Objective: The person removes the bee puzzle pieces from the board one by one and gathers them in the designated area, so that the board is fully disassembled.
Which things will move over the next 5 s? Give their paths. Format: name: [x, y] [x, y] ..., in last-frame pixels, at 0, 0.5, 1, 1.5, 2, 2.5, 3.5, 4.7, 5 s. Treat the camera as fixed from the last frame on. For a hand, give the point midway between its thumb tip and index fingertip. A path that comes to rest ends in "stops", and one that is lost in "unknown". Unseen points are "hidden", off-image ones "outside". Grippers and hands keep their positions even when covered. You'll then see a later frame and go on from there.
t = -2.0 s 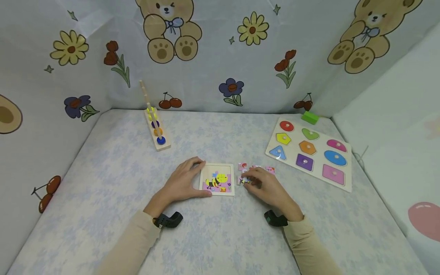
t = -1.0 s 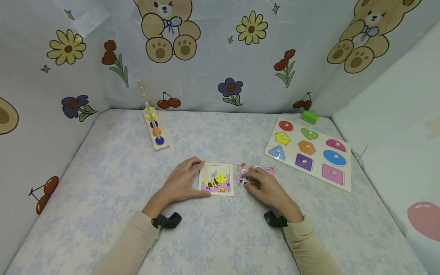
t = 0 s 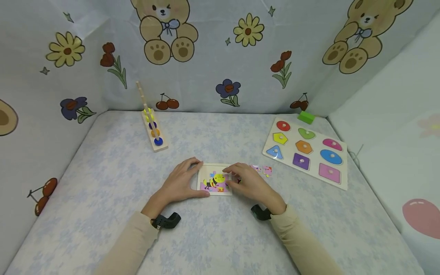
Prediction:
puzzle piece with blue wing and striped body: [213, 180] [213, 180] [213, 179] [214, 179] [213, 179] [215, 178] [218, 177] [239, 179] [243, 181]
right hand: [228, 178] [219, 177] [218, 178] [216, 179] [216, 179] [216, 177] [219, 174] [241, 178] [245, 178]

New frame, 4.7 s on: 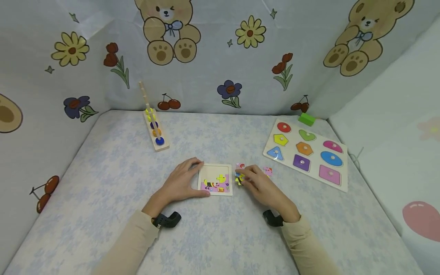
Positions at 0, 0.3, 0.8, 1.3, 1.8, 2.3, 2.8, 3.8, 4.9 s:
puzzle piece with blue wing and striped body: [239, 179] [243, 181] [252, 179] [255, 182] stops
right hand: [242, 178] [246, 179] [255, 178] [259, 181] [260, 183] [259, 182] [247, 182] [227, 179] [226, 181]

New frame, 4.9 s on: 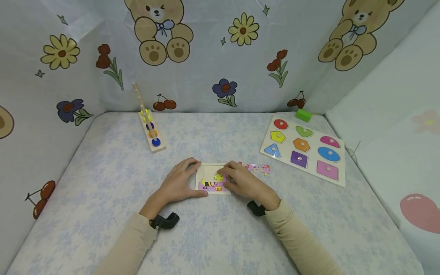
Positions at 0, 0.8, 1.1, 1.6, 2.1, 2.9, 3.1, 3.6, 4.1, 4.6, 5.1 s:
yellow bee face puzzle piece: [219, 178] [219, 177] [220, 176] [222, 176] [231, 177] [248, 177] [251, 177] [259, 177] [263, 180] stops
right hand: [223, 180] [223, 180] [224, 179] [225, 178] [235, 179] [252, 178] [256, 178] [264, 179] [269, 182] stops

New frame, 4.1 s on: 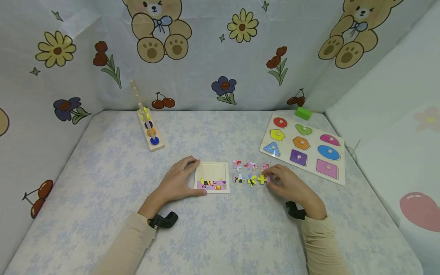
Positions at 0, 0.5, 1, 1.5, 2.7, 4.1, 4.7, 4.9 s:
right hand: [269, 181] [270, 182] [268, 181] [257, 179] [219, 178] [206, 186] stops

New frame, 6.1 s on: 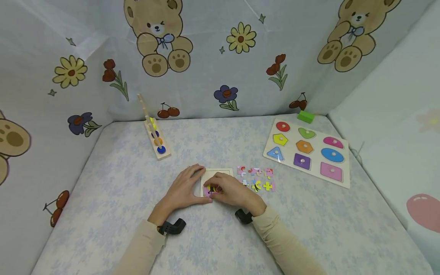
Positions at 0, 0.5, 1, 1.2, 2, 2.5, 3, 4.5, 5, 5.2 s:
pink corner puzzle piece with bee tail: [209, 190] [209, 188] [217, 185] [223, 185] [242, 190] [244, 199] stops
right hand: [210, 193] [211, 191] [220, 187] [226, 186] [245, 193] [248, 201] [247, 203] [224, 182] [220, 189] [219, 190]

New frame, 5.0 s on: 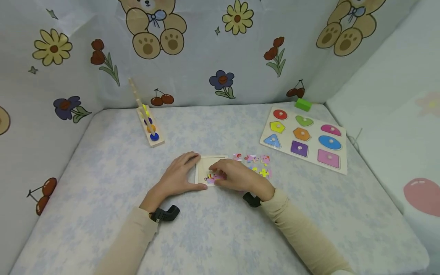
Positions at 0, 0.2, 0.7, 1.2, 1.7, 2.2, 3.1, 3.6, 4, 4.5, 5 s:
pink edge puzzle piece with bee belly: [211, 180] [212, 180] [212, 179] [211, 178] [212, 178] [213, 177] [228, 175] [240, 175] [251, 180] [253, 186] [253, 187]
right hand: [215, 177] [215, 179] [213, 181] [212, 180] [213, 180] [213, 178] [233, 176] [244, 177] [253, 180] [258, 185] [257, 185]

